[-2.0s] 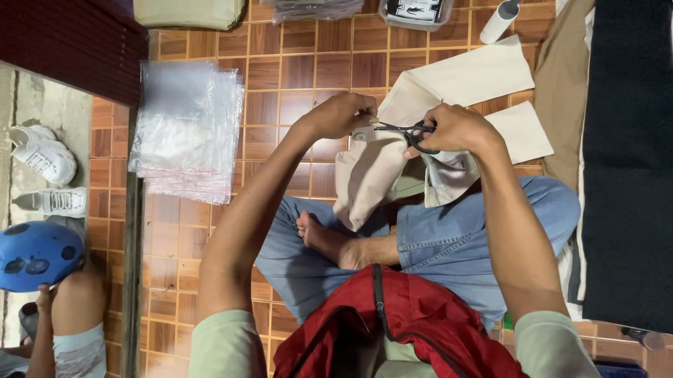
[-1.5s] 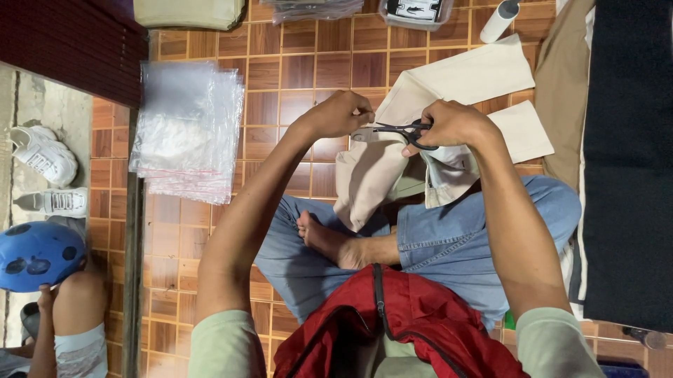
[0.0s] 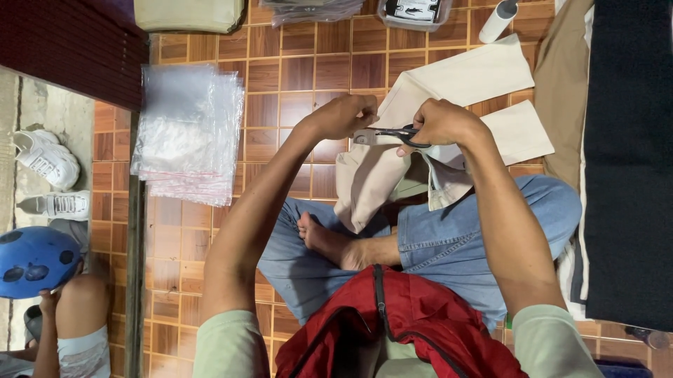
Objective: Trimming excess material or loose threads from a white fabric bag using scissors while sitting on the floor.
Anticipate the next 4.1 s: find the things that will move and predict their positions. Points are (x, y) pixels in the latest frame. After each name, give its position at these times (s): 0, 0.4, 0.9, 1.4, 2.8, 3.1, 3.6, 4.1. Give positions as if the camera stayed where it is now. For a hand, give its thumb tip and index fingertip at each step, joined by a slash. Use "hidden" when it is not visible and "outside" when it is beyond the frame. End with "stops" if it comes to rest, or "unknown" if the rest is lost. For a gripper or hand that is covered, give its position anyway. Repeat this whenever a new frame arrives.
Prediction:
black-handled scissors: (401, 133) (413, 117) (464, 115) (477, 122) (452, 130) (473, 123) (478, 124) (482, 122)
cream fabric trousers: (419, 145) (411, 145) (408, 145) (402, 147) (404, 141) (404, 144) stops
left hand: (369, 116)/(370, 119) (367, 98)/(369, 107) (285, 163)/(279, 144) (372, 144)/(372, 143) (386, 140)/(386, 136) (376, 148)/(374, 136) (364, 149)/(360, 144) (364, 156)/(361, 147)
right hand: (403, 155)/(427, 143) (385, 147)/(406, 106) (429, 140)/(449, 116) (440, 140)/(462, 122) (408, 144)/(445, 126) (427, 140)/(458, 121) (429, 132)/(459, 118) (435, 134)/(467, 118)

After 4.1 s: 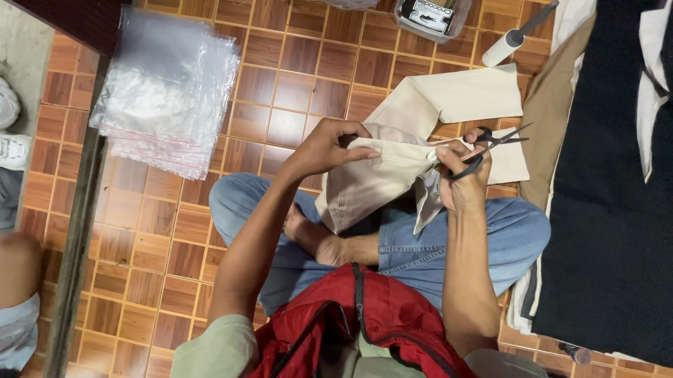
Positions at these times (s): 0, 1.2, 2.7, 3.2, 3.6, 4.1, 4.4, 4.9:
black-handled scissors: (489, 146) (505, 138) (512, 127) (501, 133) (473, 127) (478, 136) (441, 112) (462, 99)
cream fabric trousers: (408, 155) (414, 152) (415, 137) (416, 143) (402, 145) (399, 147) (402, 154) (391, 150)
left hand: (373, 157)/(371, 147) (374, 145)/(377, 128) (365, 126)/(346, 105) (376, 140)/(362, 126) (367, 134)/(354, 101) (354, 141)/(359, 122) (354, 151)/(371, 136) (372, 134)/(375, 128)
right hand: (442, 148)/(475, 139) (469, 134)/(494, 133) (477, 126)/(489, 127) (450, 141)/(493, 119) (427, 136)/(463, 114) (444, 139)/(468, 123) (399, 135)/(430, 97) (409, 115)/(450, 90)

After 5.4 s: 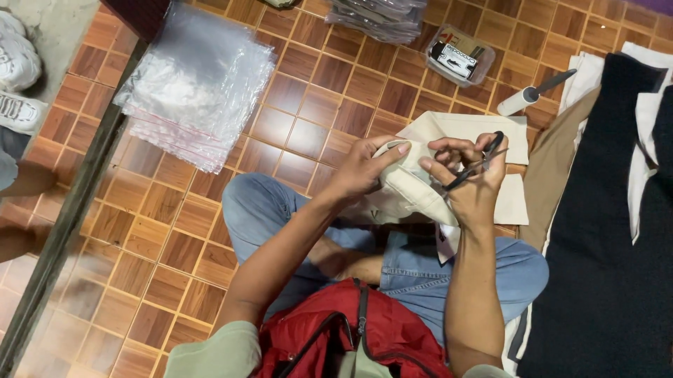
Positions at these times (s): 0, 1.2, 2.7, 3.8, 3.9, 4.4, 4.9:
black-handled scissors: (480, 162) (465, 159) (455, 164) (454, 173) (454, 173) (437, 169) (428, 147)
cream fabric trousers: (421, 176) (424, 174) (417, 176) (430, 182) (428, 183) (428, 186) (428, 194)
left hand: (407, 148)/(412, 147) (409, 160)/(412, 148) (392, 149)/(393, 131) (403, 141)/(401, 127) (400, 137)/(400, 132) stops
right hand: (419, 160)/(477, 143) (417, 154)/(459, 147) (414, 156)/(451, 153) (416, 169)/(457, 166) (416, 169)/(457, 166) (444, 200)/(471, 171) (462, 159)/(464, 143)

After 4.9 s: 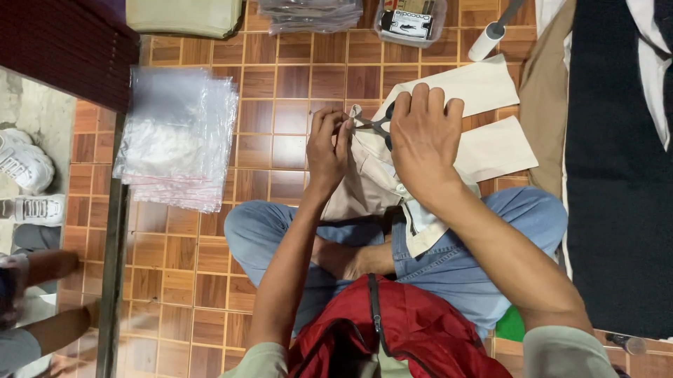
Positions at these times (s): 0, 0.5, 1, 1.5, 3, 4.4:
black-handled scissors: (376, 125) (370, 120) (402, 116) (435, 116) (438, 88) (495, 39)
cream fabric trousers: (394, 170) (393, 172) (395, 160) (387, 163) (384, 148) (388, 148)
left hand: (348, 120)/(349, 118) (350, 121)/(349, 120) (335, 126)/(341, 126) (201, 249)/(170, 244) (314, 145)/(318, 122) (331, 175)/(347, 130)
right hand: (416, 125)/(408, 110) (407, 123)/(397, 103) (376, 142)/(393, 112) (395, 142)/(416, 117) (398, 101)/(442, 76) (450, 78)/(462, 53)

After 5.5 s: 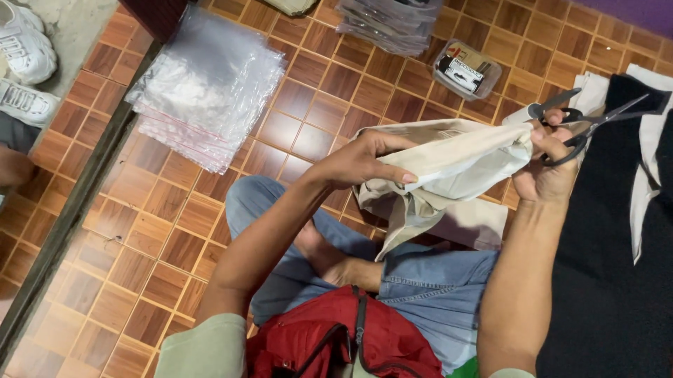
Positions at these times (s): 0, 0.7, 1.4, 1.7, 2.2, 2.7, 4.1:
black-handled scissors: (589, 125) (592, 143) (589, 155) (588, 158) (591, 170) (586, 175) (496, 144)
cream fabric trousers: (442, 176) (443, 174) (441, 177) (442, 178) (442, 180) (441, 182) (428, 184)
left hand: (407, 182)/(425, 160) (412, 172)/(428, 135) (417, 169)/(429, 134) (413, 155)/(412, 142) (414, 159)/(417, 123) (414, 150)/(418, 140) (404, 169)/(409, 153)
right hand: (537, 136)/(555, 119) (554, 135)/(564, 133) (552, 152)/(558, 148) (551, 151)/(559, 148) (554, 164)/(562, 163) (548, 170)/(560, 168) (448, 167)/(486, 134)

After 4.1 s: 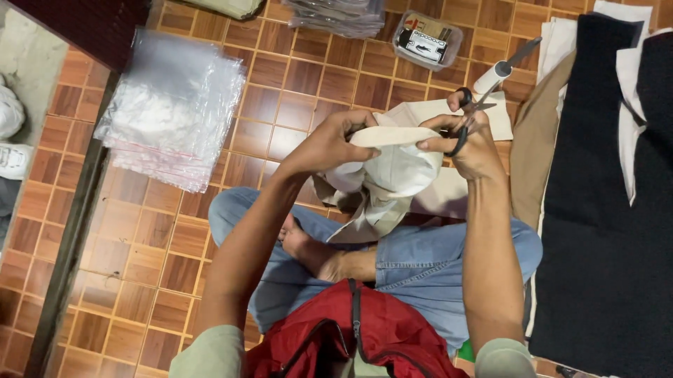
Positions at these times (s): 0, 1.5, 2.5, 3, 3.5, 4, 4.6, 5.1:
black-handled scissors: (467, 116) (479, 111) (494, 117) (488, 121) (485, 127) (480, 126) (470, 126) (484, 139)
cream fabric trousers: (405, 168) (400, 159) (383, 155) (380, 159) (383, 164) (380, 164) (385, 179) (389, 178)
left hand: (377, 157)/(379, 140) (380, 145)/(373, 139) (341, 128)/(347, 88) (370, 127)/(369, 126) (365, 114)/(373, 111) (360, 108)/(381, 66) (391, 141)/(396, 138) (393, 145)/(394, 132)
right hand: (423, 147)/(456, 106) (433, 124)/(476, 94) (448, 129)/(492, 104) (443, 132)/(485, 112) (447, 142)/(478, 124) (449, 144)/(469, 116) (433, 139)/(455, 124) (430, 157)/(459, 130)

